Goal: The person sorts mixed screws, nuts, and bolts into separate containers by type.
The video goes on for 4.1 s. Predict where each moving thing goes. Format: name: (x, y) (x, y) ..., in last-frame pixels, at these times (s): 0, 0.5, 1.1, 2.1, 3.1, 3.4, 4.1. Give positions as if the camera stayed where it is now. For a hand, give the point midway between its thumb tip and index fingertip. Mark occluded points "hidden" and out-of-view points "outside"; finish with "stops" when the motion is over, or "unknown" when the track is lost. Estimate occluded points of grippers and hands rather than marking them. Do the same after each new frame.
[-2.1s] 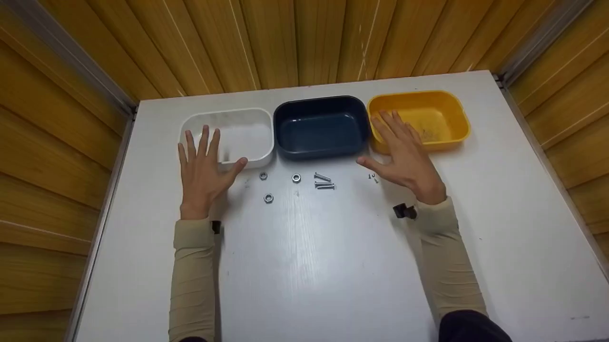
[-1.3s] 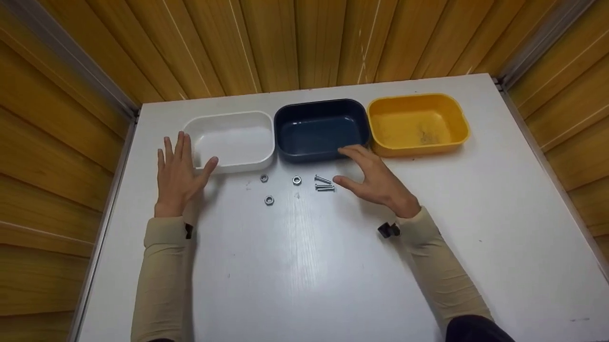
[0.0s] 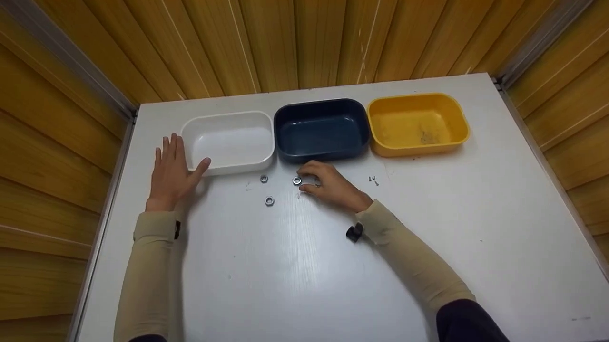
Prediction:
large steel hex nut: (297, 181) (297, 181) (296, 181) (277, 169) (239, 140) (235, 131) hidden
right hand: (303, 185) (299, 186) (298, 186) (278, 173) (241, 145) (237, 136) (239, 137)

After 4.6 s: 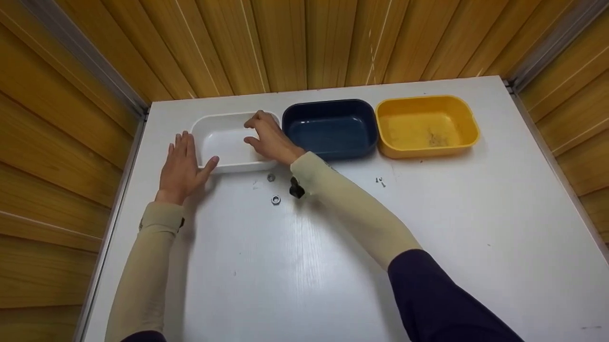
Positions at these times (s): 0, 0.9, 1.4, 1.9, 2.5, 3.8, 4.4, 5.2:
large steel hex nut: (276, 200) (276, 200) (276, 200) (276, 200) (275, 200) (271, 198) (255, 178) (233, 152)
right hand: (249, 136) (265, 145) (270, 167) (276, 194) (279, 204) (274, 203) (257, 183) (237, 156)

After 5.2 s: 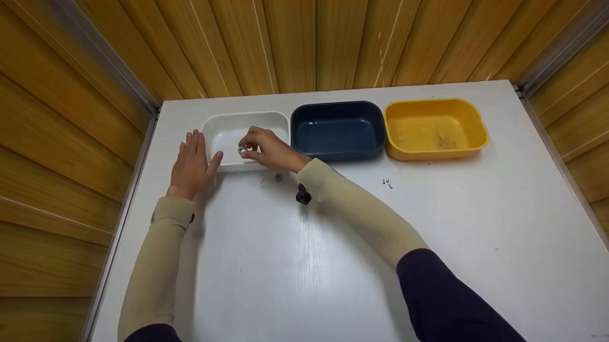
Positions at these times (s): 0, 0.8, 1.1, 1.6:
large steel hex nut: (242, 150) (246, 131) (251, 137) (259, 148)
right hand: (245, 154) (248, 134) (248, 131) (252, 137)

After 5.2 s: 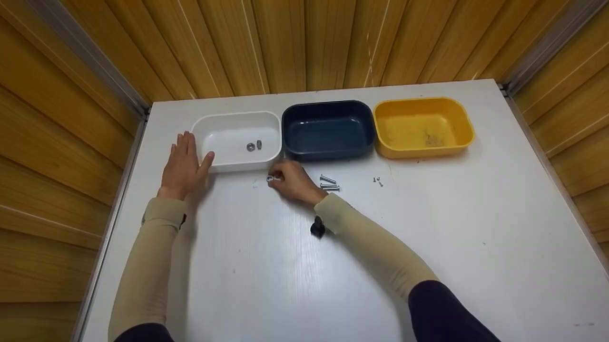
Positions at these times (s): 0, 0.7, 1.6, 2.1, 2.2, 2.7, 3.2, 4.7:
smaller steel hex nut: (270, 179) (263, 179) (256, 178) (247, 173) (247, 173) (243, 167) (244, 161) (249, 140)
right hand: (274, 183) (267, 184) (259, 182) (252, 179) (251, 177) (247, 172) (247, 164) (253, 145)

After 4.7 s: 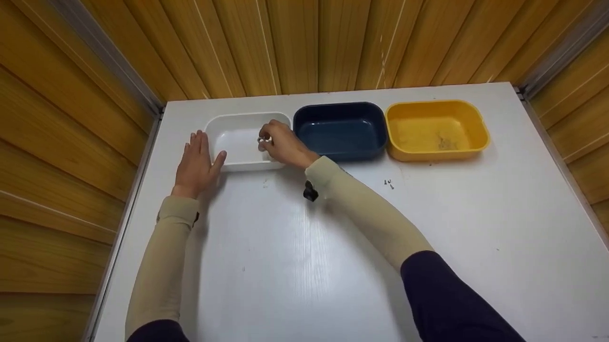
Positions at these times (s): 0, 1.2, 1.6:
right hand: (264, 145) (262, 133) (264, 128)

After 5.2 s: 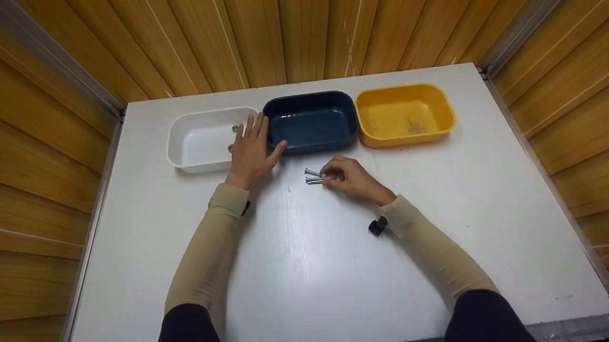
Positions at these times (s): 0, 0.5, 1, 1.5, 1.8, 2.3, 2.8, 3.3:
long silver bolt: (317, 182) (317, 182) (318, 185) (318, 187) (319, 187) (317, 176) (312, 158) (305, 142)
right hand: (327, 183) (326, 187) (327, 189) (326, 190) (326, 190) (326, 180) (320, 162) (314, 145)

